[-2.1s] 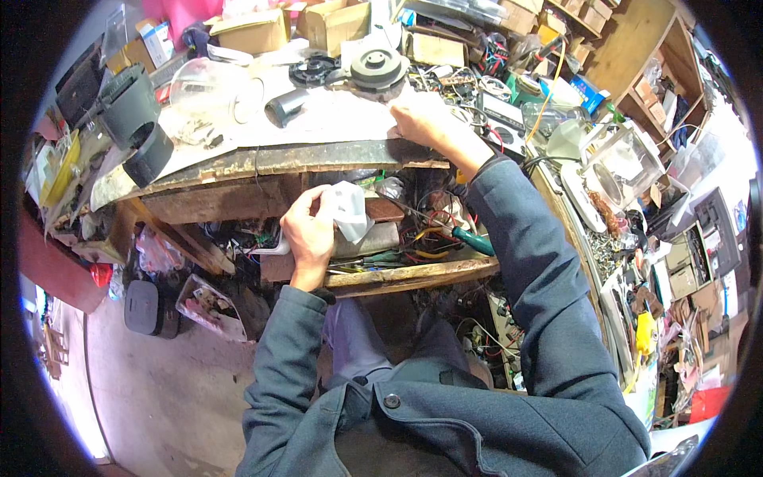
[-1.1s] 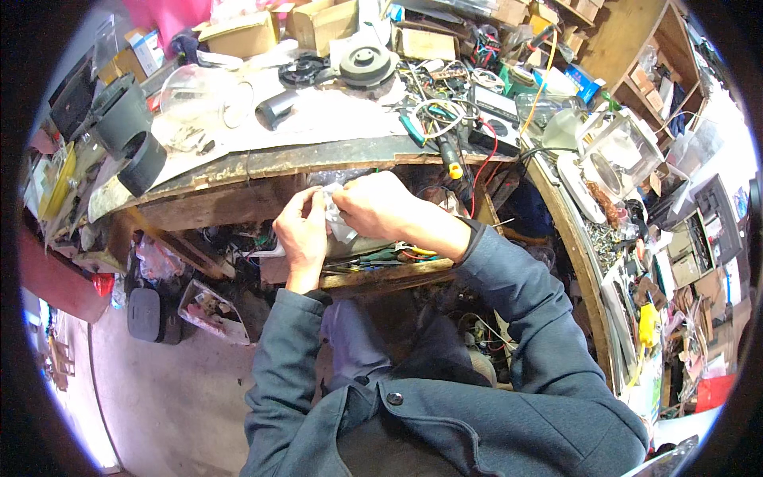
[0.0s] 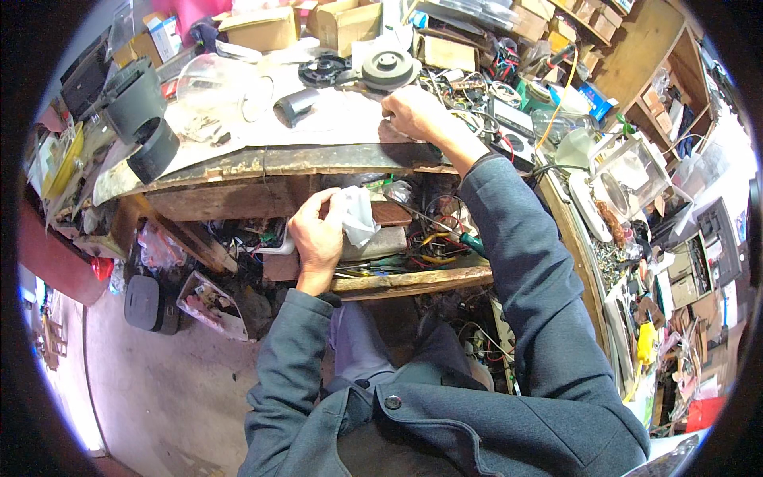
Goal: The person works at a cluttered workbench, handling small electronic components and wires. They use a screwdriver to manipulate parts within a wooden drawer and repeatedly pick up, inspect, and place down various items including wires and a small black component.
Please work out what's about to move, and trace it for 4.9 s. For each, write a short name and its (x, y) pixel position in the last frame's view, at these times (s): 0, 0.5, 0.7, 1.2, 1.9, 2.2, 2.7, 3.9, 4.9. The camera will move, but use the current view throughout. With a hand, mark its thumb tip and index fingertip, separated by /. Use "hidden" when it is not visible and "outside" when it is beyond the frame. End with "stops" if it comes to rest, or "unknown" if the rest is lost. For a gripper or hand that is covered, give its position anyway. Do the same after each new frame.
small white plastic bag: (358, 215) (357, 215) (357, 216) (359, 216) (349, 221) (351, 230) (347, 217) (348, 221) (399, 221)
left hand: (337, 194)/(335, 189) (336, 194)/(335, 189) (338, 195)/(337, 190) (337, 194)/(337, 190) (332, 194)/(331, 189) (329, 202)/(330, 197) (325, 191)/(326, 188) (329, 199)/(330, 195) (401, 249)/(393, 210)
right hand: (387, 121)/(392, 113) (395, 101)/(398, 101) (388, 110)/(391, 109) (360, 192)/(358, 181) (356, 217)/(353, 204) (360, 222)/(360, 214) (489, 249)/(493, 244) (509, 277)/(510, 263) (423, 227)/(422, 215)

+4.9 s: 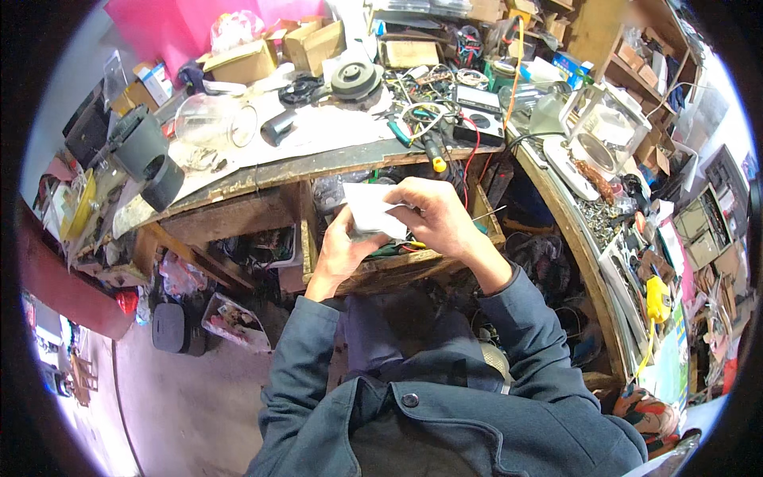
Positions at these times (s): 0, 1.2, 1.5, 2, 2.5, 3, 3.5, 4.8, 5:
small white plastic bag: (374, 211) (378, 233) (386, 226) (520, 254) (660, 238) (659, 182) (638, 168) hidden hidden
left hand: (384, 238)/(372, 204) (359, 228)/(369, 215) (377, 243)/(381, 235) (379, 255)/(384, 243) (377, 258)/(381, 246) (377, 253)/(379, 242) (382, 251)/(380, 240) (387, 245)/(376, 252) (377, 252)/(368, 261)
right hand: (392, 211)/(389, 201) (392, 245)/(393, 231) (386, 222)/(390, 216) (525, 271)/(517, 244) (665, 252)/(660, 235) (653, 179)/(655, 173) (644, 166)/(642, 157) (615, 148)/(615, 140) (606, 148)/(604, 141)

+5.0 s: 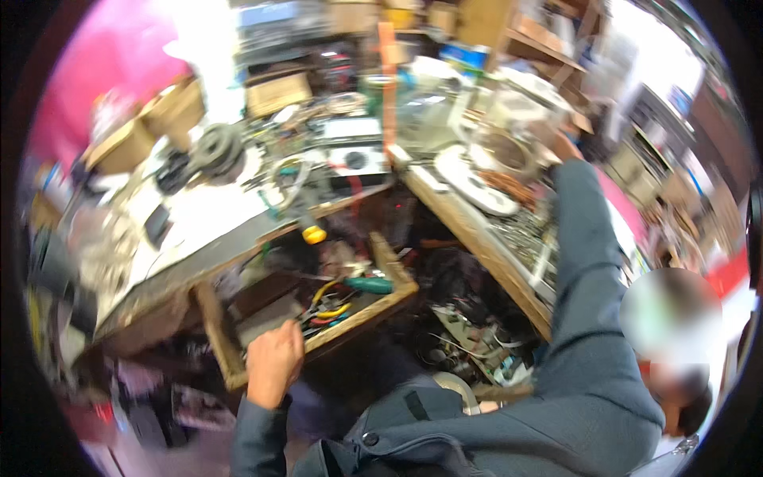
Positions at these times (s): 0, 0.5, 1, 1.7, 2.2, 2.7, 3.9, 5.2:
small black plastic handle piece: (156, 225) (156, 225) (156, 225) (156, 225) (156, 225) (156, 225) (156, 225) (173, 205)
thin wire piece: hidden (185, 295) (178, 290) (168, 282) (185, 323) (230, 429) hidden hidden
left hand: (297, 327)/(291, 336) (314, 319)/(306, 331) (313, 318)/(306, 328) (193, 298)/(177, 292) (153, 308)/(161, 299) (206, 399)/(216, 394) (154, 408)/(142, 404) (171, 218)/(164, 204)
right hand: (531, 138)/(527, 131) (539, 129)/(539, 126) (568, 115)/(566, 119) (564, 57)/(557, 45) (361, 176)/(342, 165) (221, 393)/(211, 388) (253, 365)/(249, 356) (254, 367)/(257, 355)

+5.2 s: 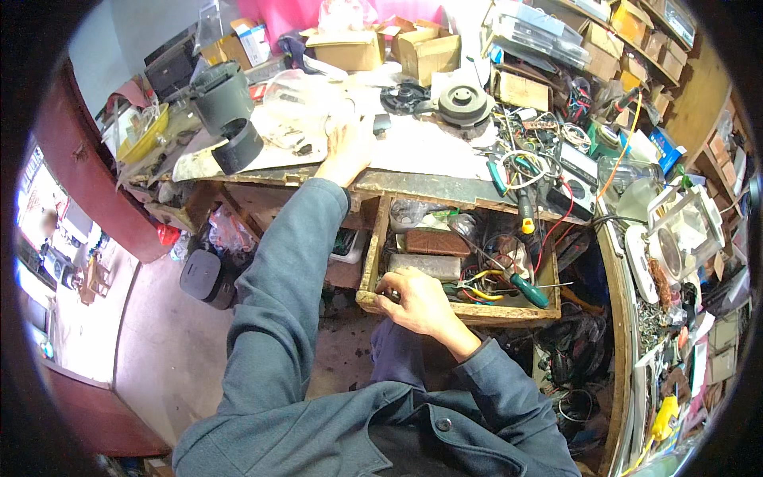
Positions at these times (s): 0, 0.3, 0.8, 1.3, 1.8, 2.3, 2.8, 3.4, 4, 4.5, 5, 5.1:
round grey blender jar base: (464, 104) (464, 104) (464, 104) (464, 104) (464, 104) (464, 104) (424, 93) (344, 49) (210, 243) (292, 337) hidden hidden
black notched plastic disc: (404, 98) (404, 98) (404, 98) (404, 98) (404, 98) (403, 97) (407, 84) (413, 64) (306, 222) (329, 361) hidden hidden
left hand: (372, 132)/(370, 118) (367, 127)/(371, 111) (202, 126)/(201, 123) (202, 142)/(209, 149) (303, 102)/(298, 82) (430, 117)/(432, 102) (390, 113)/(384, 99) (387, 83)/(380, 83) (274, 257)/(277, 231) (313, 351)/(314, 352) (308, 269)/(312, 263) (301, 233)/(303, 225)
right hand: (379, 299)/(387, 290) (380, 298)/(388, 288) (377, 301)/(387, 290) (373, 302)/(387, 294) (374, 304)/(385, 292) (376, 311)/(384, 296) (374, 310)/(384, 296) (375, 309)/(387, 296) (381, 311)/(391, 293) (345, 285)/(348, 261) (350, 275)/(353, 269) (352, 277)/(353, 270)

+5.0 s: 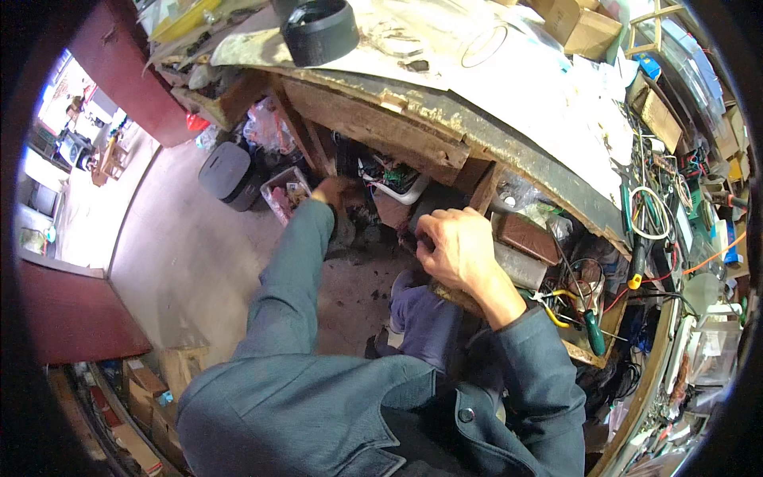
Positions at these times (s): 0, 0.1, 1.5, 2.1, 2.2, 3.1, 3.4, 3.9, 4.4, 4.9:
clear blender jar with handle: (451, 26) (451, 26) (451, 26) (479, 11) (499, 10) (632, 61) (603, 97) (605, 100) (601, 93) (600, 71)
left hand: (355, 196)/(360, 189) (359, 153)/(362, 144) (373, 36)/(356, 41) (405, 2)/(406, 8) outside/(417, 3) (524, 71)/(501, 101) (529, 142)/(506, 161) (531, 153)/(490, 170) (528, 146)/(493, 169) (506, 111)/(491, 134)
right hand: (425, 243)/(430, 236) (426, 246)/(430, 238) (415, 238)/(422, 232) (413, 236)/(417, 231) (412, 236)/(416, 231) (410, 234)/(416, 226) stops

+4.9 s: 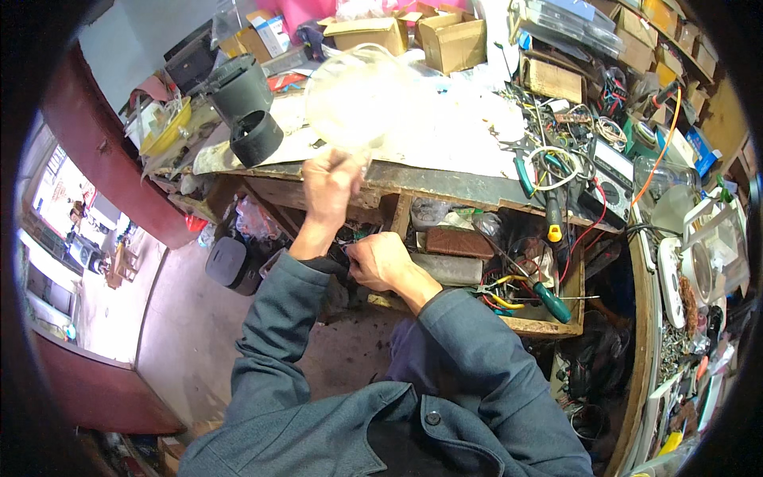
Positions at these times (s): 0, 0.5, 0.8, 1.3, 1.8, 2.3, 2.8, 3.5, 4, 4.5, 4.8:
clear blender jar with handle: (360, 99) (345, 96) (341, 99) (330, 103) (259, 172) (262, 250) (299, 296) (332, 233) hidden hidden hidden
left hand: (365, 152)/(359, 173) (335, 119)/(319, 134) (318, 116)/(307, 134) (294, 127)/(296, 156) (199, 228)/(226, 252) (198, 281)/(213, 298) (298, 283)/(297, 293) (364, 236)/(365, 230) (351, 216)/(350, 202) (343, 207)/(342, 196) (341, 204)/(339, 195)
right hand: (356, 268)/(362, 261) (356, 268)/(360, 261) (355, 268)/(358, 262) (355, 267)/(362, 259) (359, 265)/(363, 258) (359, 265)/(364, 258) (362, 265)/(368, 261) (365, 272)/(369, 265) (361, 275)/(366, 267) (364, 278)/(368, 267) (364, 283)/(367, 268)

